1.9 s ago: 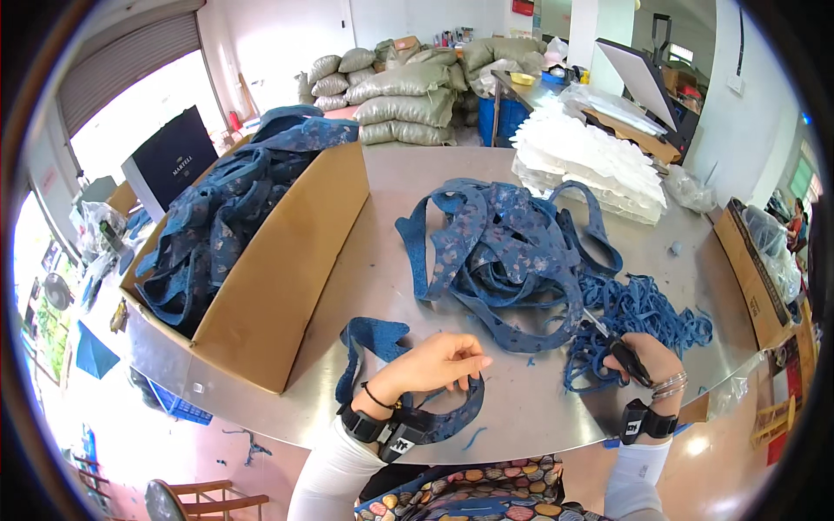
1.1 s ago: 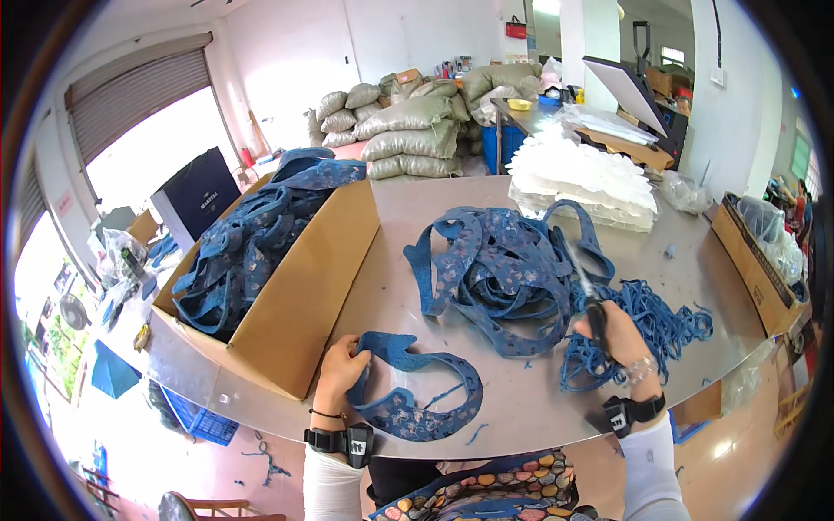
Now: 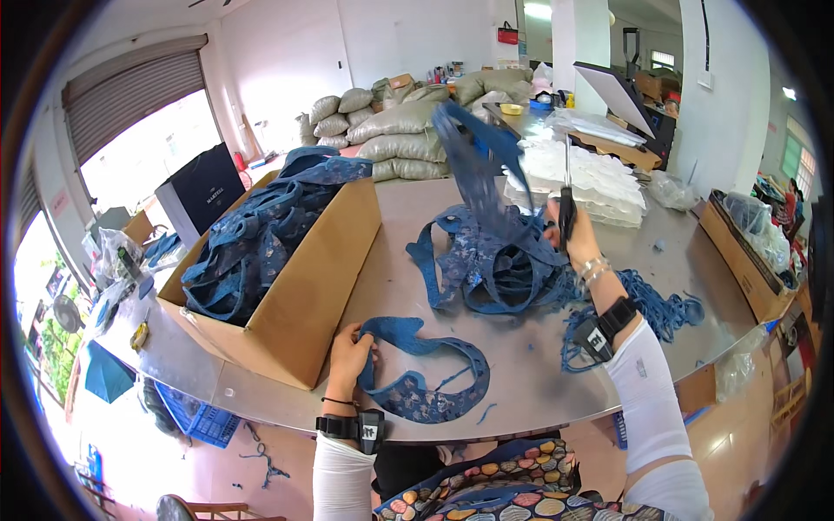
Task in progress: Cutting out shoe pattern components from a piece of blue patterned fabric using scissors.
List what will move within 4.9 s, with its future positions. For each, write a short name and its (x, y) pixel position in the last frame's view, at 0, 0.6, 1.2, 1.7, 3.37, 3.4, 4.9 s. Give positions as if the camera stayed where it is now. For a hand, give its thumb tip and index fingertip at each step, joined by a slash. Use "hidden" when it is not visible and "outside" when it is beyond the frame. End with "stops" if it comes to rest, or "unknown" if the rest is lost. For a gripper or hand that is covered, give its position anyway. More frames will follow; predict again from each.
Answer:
black-handled scissors: (567, 193) (536, 281) (518, 321) (524, 298) (546, 375) (545, 374) (523, 459)
blue patterned fabric shoe piece: (424, 401) (459, 412) (465, 406) (459, 413) (430, 428) (430, 434) (466, 455)
blue patterned fabric shoe piece: (480, 163) (502, 261) stops
left hand: (367, 333)/(369, 330) (415, 335)/(432, 341) (421, 355)/(406, 300) (420, 376)/(406, 335) (385, 423)/(392, 429) (391, 430)/(397, 436) (417, 445)/(401, 446)
right hand: (551, 203)/(552, 208) (528, 294)/(530, 295) (506, 346)/(506, 344) (511, 324)/(510, 331) (549, 398)/(531, 405) (548, 398)/(531, 405) (540, 475)/(516, 486)

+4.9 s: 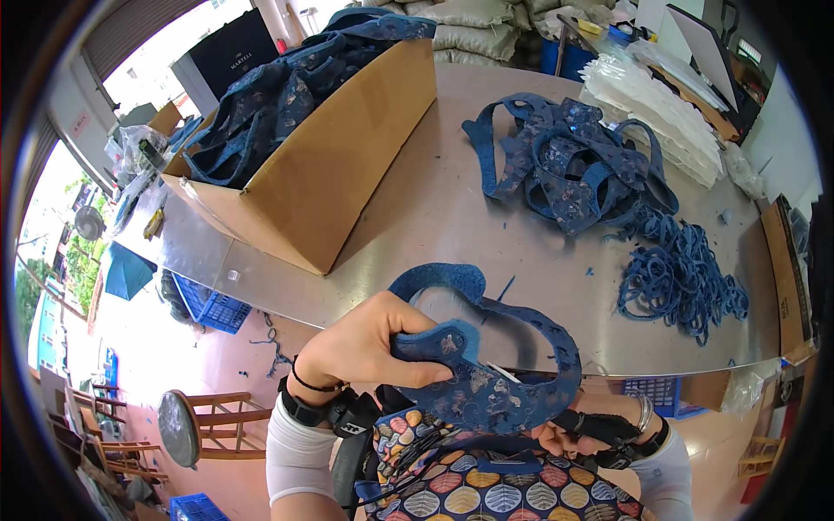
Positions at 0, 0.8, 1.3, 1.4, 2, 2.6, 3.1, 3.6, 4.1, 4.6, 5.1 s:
black-handled scissors: (554, 409) (579, 367) (542, 403) (537, 404) (532, 400) (531, 399) (538, 397) (539, 395) (542, 393) (543, 393) (551, 399)
blue patterned fabric shoe piece: (493, 388) (511, 385) (512, 397) (513, 397) (511, 398) (508, 396) (510, 395) (513, 396) (512, 397) (513, 397) (515, 386)
left hand: (444, 374)/(423, 371) (468, 391)/(458, 372) (470, 381)/(453, 369) (472, 379)/(454, 369) (475, 374)/(451, 367) (466, 370)/(454, 365) (477, 370)/(458, 370) (481, 360)/(477, 363) (482, 364)/(483, 359) (483, 365)/(482, 363) (475, 340)/(482, 344)
right hand: (568, 436)/(536, 440) (553, 412)/(552, 405) (553, 453)/(533, 431) (552, 459)/(534, 439) (543, 466)/(544, 448) (544, 463)/(536, 445) (539, 452)/(527, 432) (540, 447)/(526, 428) (546, 438)/(529, 420) (552, 406)/(531, 390) (550, 441)/(531, 430)

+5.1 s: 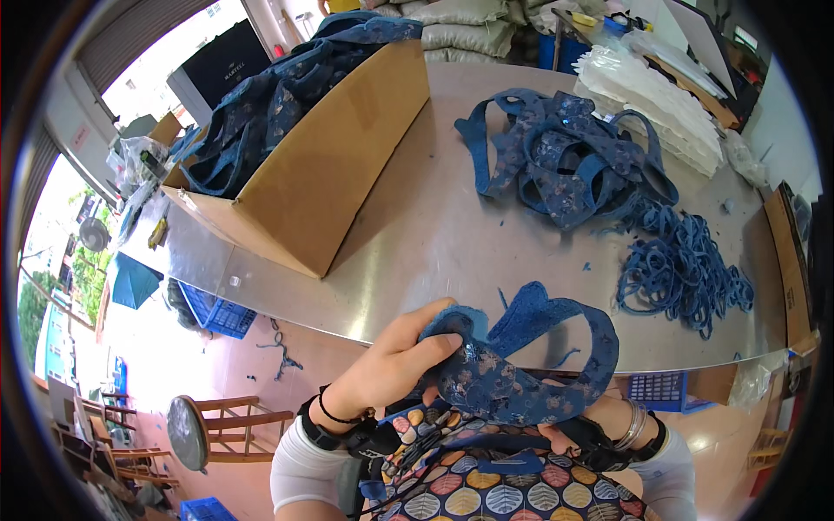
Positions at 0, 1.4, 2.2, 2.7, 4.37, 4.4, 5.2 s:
black-handled scissors: (547, 397) (556, 405) (557, 407) (563, 419) (559, 421) (559, 421) (542, 402)
blue patterned fabric shoe piece: (503, 386) (510, 393) (517, 392) (520, 401) (512, 402) (512, 403) (524, 387)
left hand: (461, 339)/(469, 343) (475, 356)/(473, 357) (490, 366)/(466, 373) (489, 357)/(465, 371) (478, 372)/(470, 380) (477, 376)/(470, 382) (494, 375)/(477, 378)
right hand: (546, 441)/(528, 429) (571, 447)/(554, 437) (565, 459)/(558, 433) (571, 461)/(564, 439) (555, 455)/(544, 439) (555, 457)/(543, 441) (541, 419)/(513, 437)

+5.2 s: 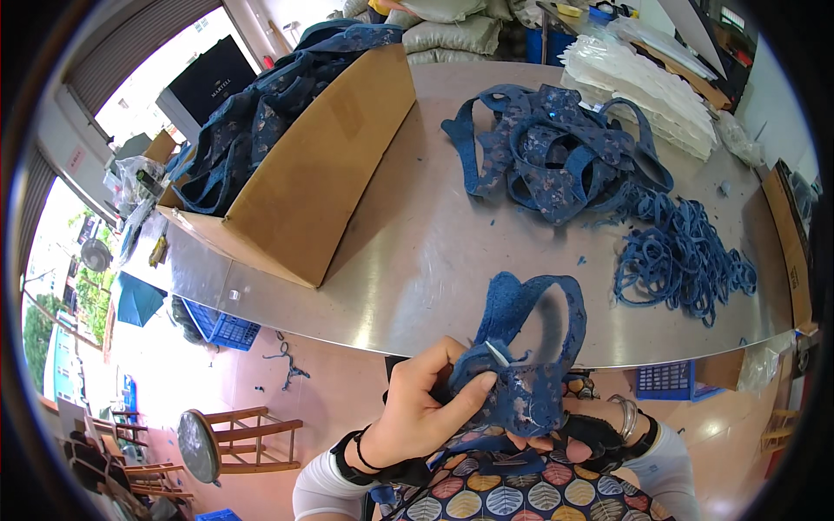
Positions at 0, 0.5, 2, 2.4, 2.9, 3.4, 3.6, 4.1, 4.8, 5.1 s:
black-handled scissors: (542, 400) (540, 398) (555, 393) (555, 393) (558, 393) (557, 384) (591, 417) (597, 294) (649, 270) (587, 342)
blue patterned fabric shoe piece: (519, 387) (519, 384) (518, 391) (517, 393) (509, 404) (496, 400) (471, 379) (540, 362) (538, 231) (480, 331)
left hand: (487, 376)/(470, 380) (492, 372)/(468, 381) (495, 373)/(503, 371) (495, 379)/(502, 380) (490, 383)/(498, 387) (464, 372)/(459, 373) (440, 348)/(420, 349) (555, 340)/(541, 311) (535, 261)/(532, 193) (477, 317)/(487, 308)
right hand: (542, 417)/(515, 435) (537, 417)/(510, 434) (563, 449)/(550, 427) (555, 435)/(541, 423) (587, 448)/(533, 409) (566, 438)/(542, 408) (602, 430)/(590, 410) (550, 373)/(548, 316) (577, 316)/(586, 296) (559, 402)/(554, 373)

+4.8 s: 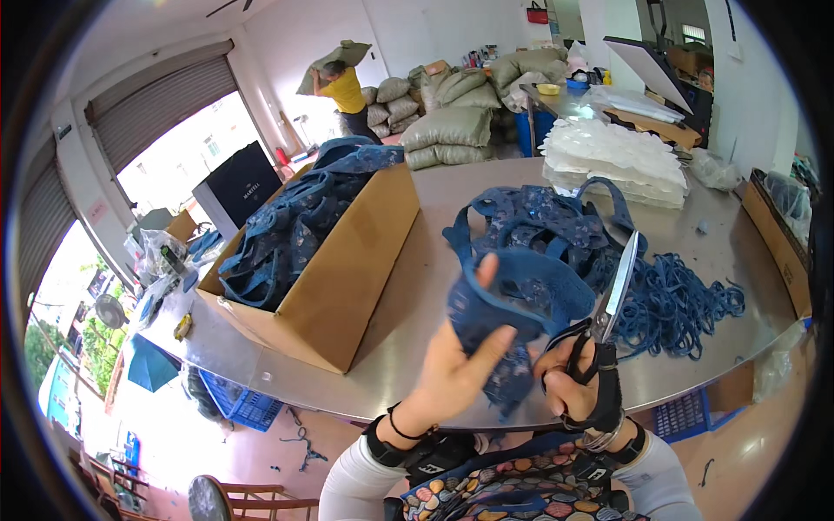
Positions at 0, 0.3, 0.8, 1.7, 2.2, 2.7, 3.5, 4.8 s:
black-handled scissors: (602, 331) (570, 397) (543, 452) (539, 443) (543, 445) (548, 447) (539, 443) (539, 437)
blue patterned fabric shoe piece: (508, 319) (477, 398) (471, 398) (476, 404) (471, 401) (467, 393) (481, 399) (495, 404)
left hand: (505, 340)/(500, 294) (474, 387)/(482, 381) (479, 398)/(468, 379) (494, 412)/(479, 388) (490, 412)/(475, 381) (489, 410)/(478, 370) (498, 415)/(486, 367) (505, 406)/(487, 362)
right hand: (547, 376)/(554, 360) (551, 448)/(545, 426) (543, 487)/(530, 468) (559, 480)/(524, 460) (546, 450)/(535, 465) (547, 477)/(549, 465) (548, 491)/(532, 463) (540, 472)/(525, 455)

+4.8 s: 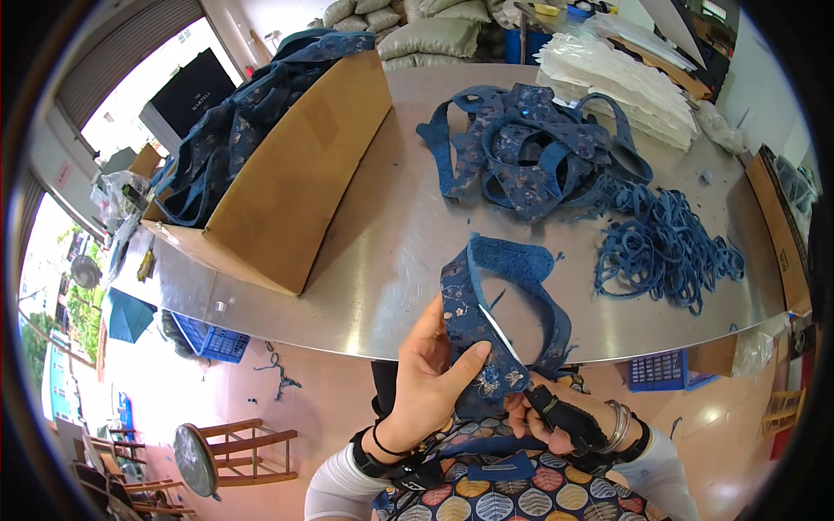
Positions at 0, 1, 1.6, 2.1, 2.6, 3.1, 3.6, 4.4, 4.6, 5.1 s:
blue patterned fabric shoe piece: (478, 341) (482, 347) (482, 349) (487, 348) (487, 346) (487, 348) (494, 348) (477, 344) (486, 346) (496, 347)
left hand: (491, 346)/(468, 284) (486, 350)/(474, 280) (481, 338)/(469, 271) (483, 330)/(471, 272) (481, 327)/(468, 275) (484, 329)/(466, 274) (501, 346)/(478, 271) (477, 316)/(477, 270) (485, 325)/(473, 274) (499, 335)/(476, 279)
right hand: (528, 429)/(508, 400) (538, 425)/(524, 422) (529, 420)/(531, 421) (546, 448)/(517, 403) (535, 418)/(508, 400) (524, 429)/(521, 410) (528, 442)/(521, 398) (523, 422)/(515, 402) (532, 438)/(511, 393) (537, 455)/(512, 390)

